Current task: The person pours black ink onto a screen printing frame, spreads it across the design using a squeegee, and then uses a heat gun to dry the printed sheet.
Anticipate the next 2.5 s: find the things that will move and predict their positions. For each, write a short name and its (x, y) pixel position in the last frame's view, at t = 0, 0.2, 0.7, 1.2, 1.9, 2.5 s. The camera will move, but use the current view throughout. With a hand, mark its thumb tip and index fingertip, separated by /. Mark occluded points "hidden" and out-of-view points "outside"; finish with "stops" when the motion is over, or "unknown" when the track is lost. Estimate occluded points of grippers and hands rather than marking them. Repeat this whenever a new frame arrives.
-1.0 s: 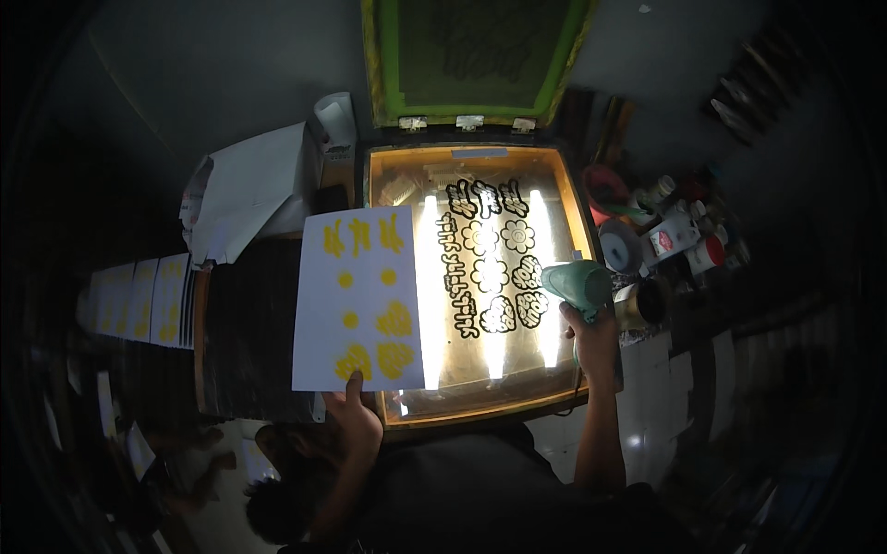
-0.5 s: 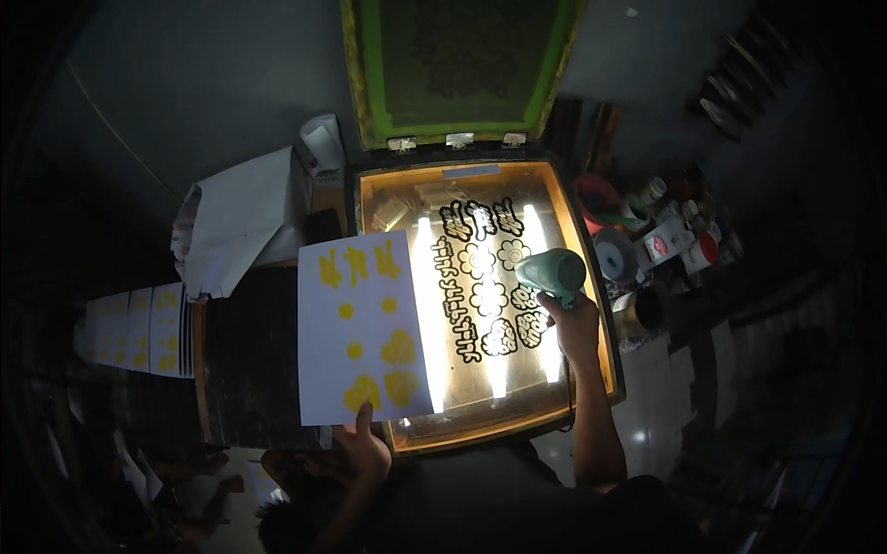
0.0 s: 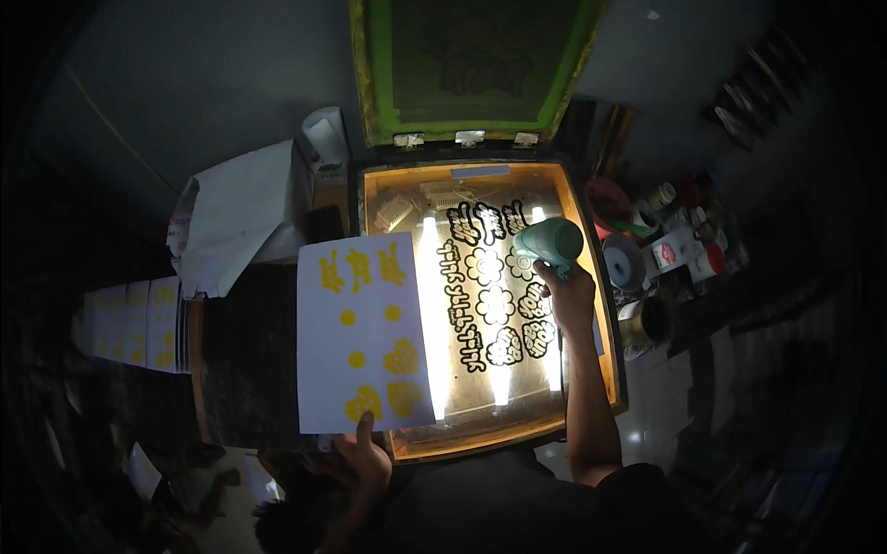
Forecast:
green handheld dryer: (550, 242) (550, 217) (518, 190) (456, 189) (484, 200) (480, 232)
right hand: (539, 266)/(544, 271) (538, 240)/(542, 246) (509, 213)/(513, 218) (450, 217)/(455, 213) (476, 227)/(487, 227) (475, 264)/(483, 262)

